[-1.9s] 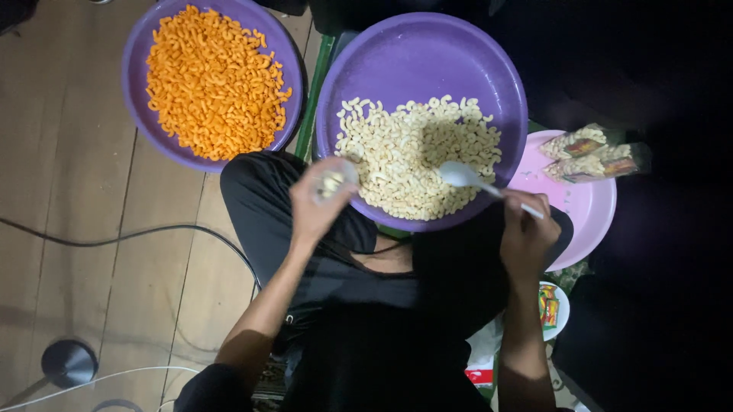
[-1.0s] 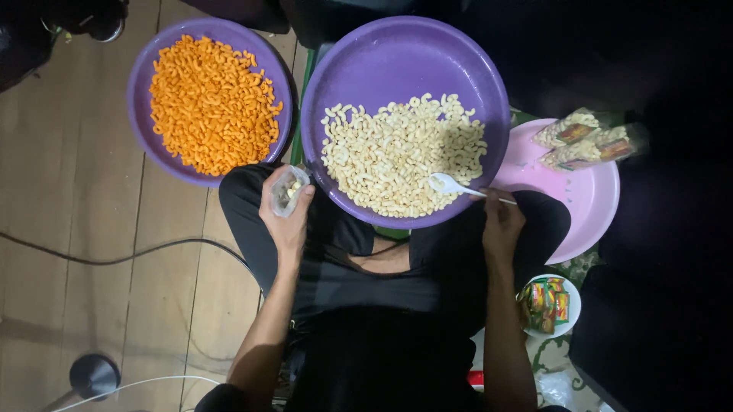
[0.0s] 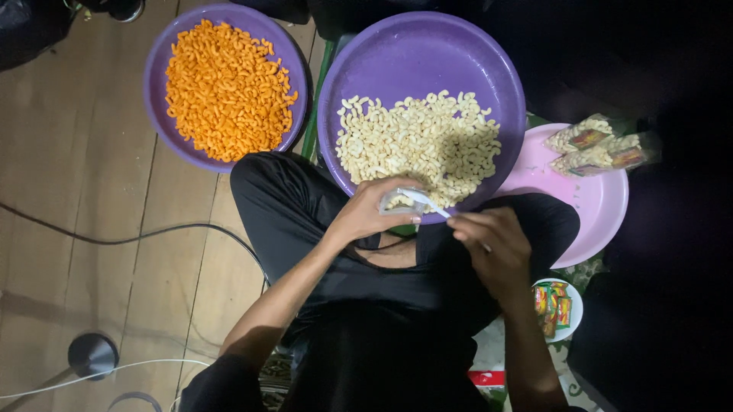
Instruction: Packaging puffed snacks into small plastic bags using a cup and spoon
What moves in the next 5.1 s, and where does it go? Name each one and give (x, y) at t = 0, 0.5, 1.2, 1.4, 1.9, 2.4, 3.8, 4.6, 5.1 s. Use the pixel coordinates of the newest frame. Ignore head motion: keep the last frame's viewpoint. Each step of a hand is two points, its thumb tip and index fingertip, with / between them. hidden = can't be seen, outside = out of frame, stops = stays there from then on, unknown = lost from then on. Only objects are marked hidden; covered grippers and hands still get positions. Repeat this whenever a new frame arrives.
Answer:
white plastic spoon: (425, 201) (416, 219) (477, 189) (473, 186) (466, 184) (471, 183) (500, 181) (472, 176) (470, 178)
small clear plastic bag with cup-like opening: (401, 203) (396, 208) (332, 174) (331, 176) (336, 182) (339, 179) (370, 179) (297, 172) (289, 174)
left hand: (421, 224)/(423, 187) (416, 228)/(419, 191) (359, 180)/(339, 153) (356, 181)/(336, 154) (362, 182)/(343, 157) (366, 191)/(349, 155) (392, 194)/(383, 156) (321, 166)/(295, 149) (313, 170)/(287, 150)
right hand: (457, 226)/(451, 223) (438, 242)/(433, 241) (497, 192)/(492, 194) (495, 190)/(488, 189) (485, 186)/(478, 185) (495, 192)/(489, 193) (518, 194)/(511, 201) (488, 183)/(479, 180) (491, 184)/(483, 183)

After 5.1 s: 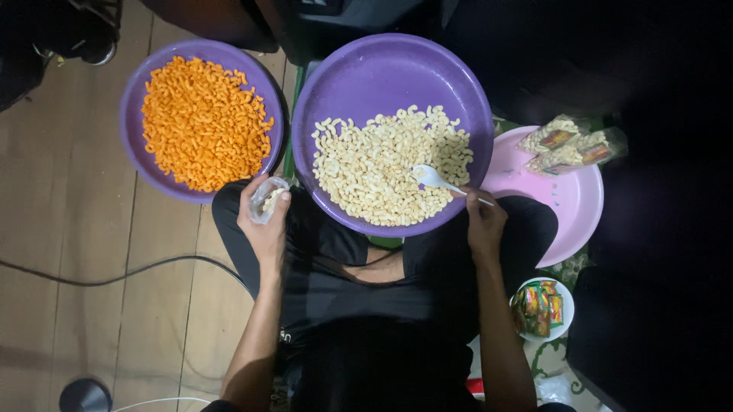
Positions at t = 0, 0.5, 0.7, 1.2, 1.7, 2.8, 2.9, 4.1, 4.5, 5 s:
white plastic spoon: (448, 187) (461, 195) (416, 224) (388, 245) (391, 247) (453, 202) (445, 195) (393, 197) (449, 217) (426, 225)
small clear plastic bag with cup-like opening: (268, 199) (347, 212) (374, 222) (375, 231) (372, 236) (288, 201) (290, 201) (302, 209) (306, 209) (313, 211)
left hand: (292, 193)/(264, 177) (370, 232)/(362, 191) (394, 248)/(392, 205) (398, 255)/(398, 216) (394, 248)/(393, 218) (310, 194)/(290, 176) (312, 195)/(292, 177) (323, 206)/(306, 186) (330, 207)/(311, 187) (336, 207)/(318, 186)
right hand: (468, 191)/(461, 191) (486, 200)/(479, 204) (446, 230)/(442, 234) (421, 264)/(411, 256) (427, 274)/(412, 263) (470, 202)/(463, 203) (460, 201)/(453, 198) (407, 216)/(398, 209) (467, 225)/(458, 228) (450, 226)/(437, 225)

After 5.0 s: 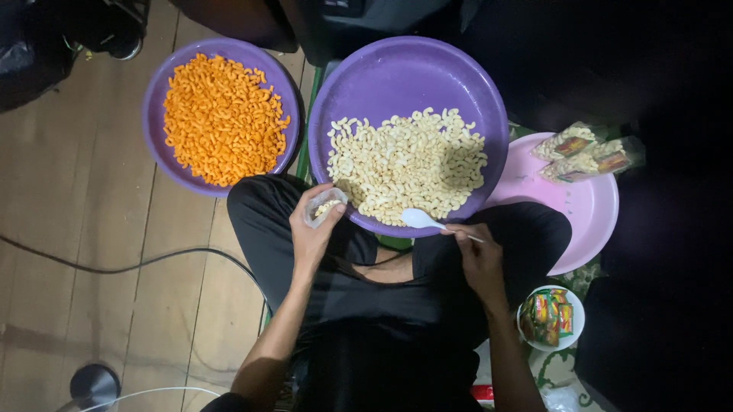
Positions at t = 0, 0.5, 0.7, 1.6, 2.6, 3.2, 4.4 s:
white plastic spoon: (438, 225) (431, 171) (432, 183) (444, 194) (434, 195) (458, 203) (477, 204)
small clear plastic bag with cup-like opening: (325, 207) (324, 207) (322, 204) (326, 204) (320, 206) (354, 213) (334, 194)
left hand: (349, 205)/(331, 184) (347, 206)/(331, 185) (345, 203)/(329, 182) (350, 203)/(333, 182) (344, 204)/(326, 183) (379, 229)/(369, 192) (354, 197)/(341, 169)
right hand: (461, 228)/(448, 226) (443, 190)/(438, 186) (448, 201)/(440, 194) (466, 201)/(453, 198) (449, 199)/(442, 195) (479, 209)/(473, 212) (490, 207)/(483, 208)

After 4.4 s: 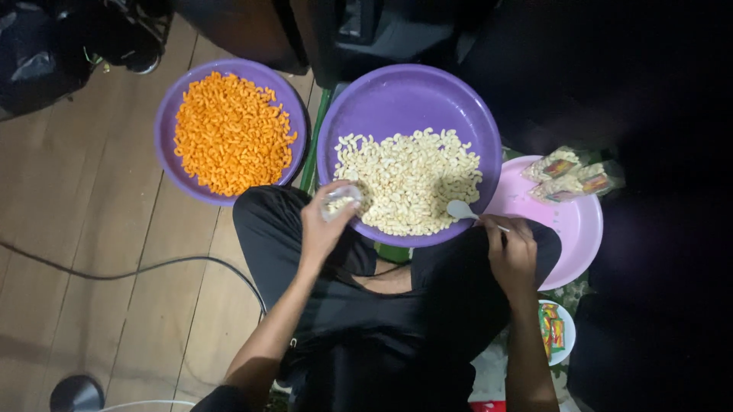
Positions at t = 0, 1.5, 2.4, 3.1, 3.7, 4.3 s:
white plastic spoon: (474, 216) (450, 215) (442, 219) (449, 226) (420, 243) (468, 209)
small clear plastic bag with cup-like opening: (340, 203) (338, 214) (330, 214) (382, 229) (398, 236) (350, 193)
left hand: (359, 206)/(348, 179) (360, 216)/(348, 195) (352, 216)/(338, 195) (399, 250)/(399, 212) (419, 259)/(423, 218) (368, 199)/(358, 175)
right hand: (486, 219)/(479, 220) (473, 222)/(461, 219) (463, 222)/(455, 221) (475, 235)/(467, 229) (448, 265)/(438, 255) (489, 222)/(480, 216)

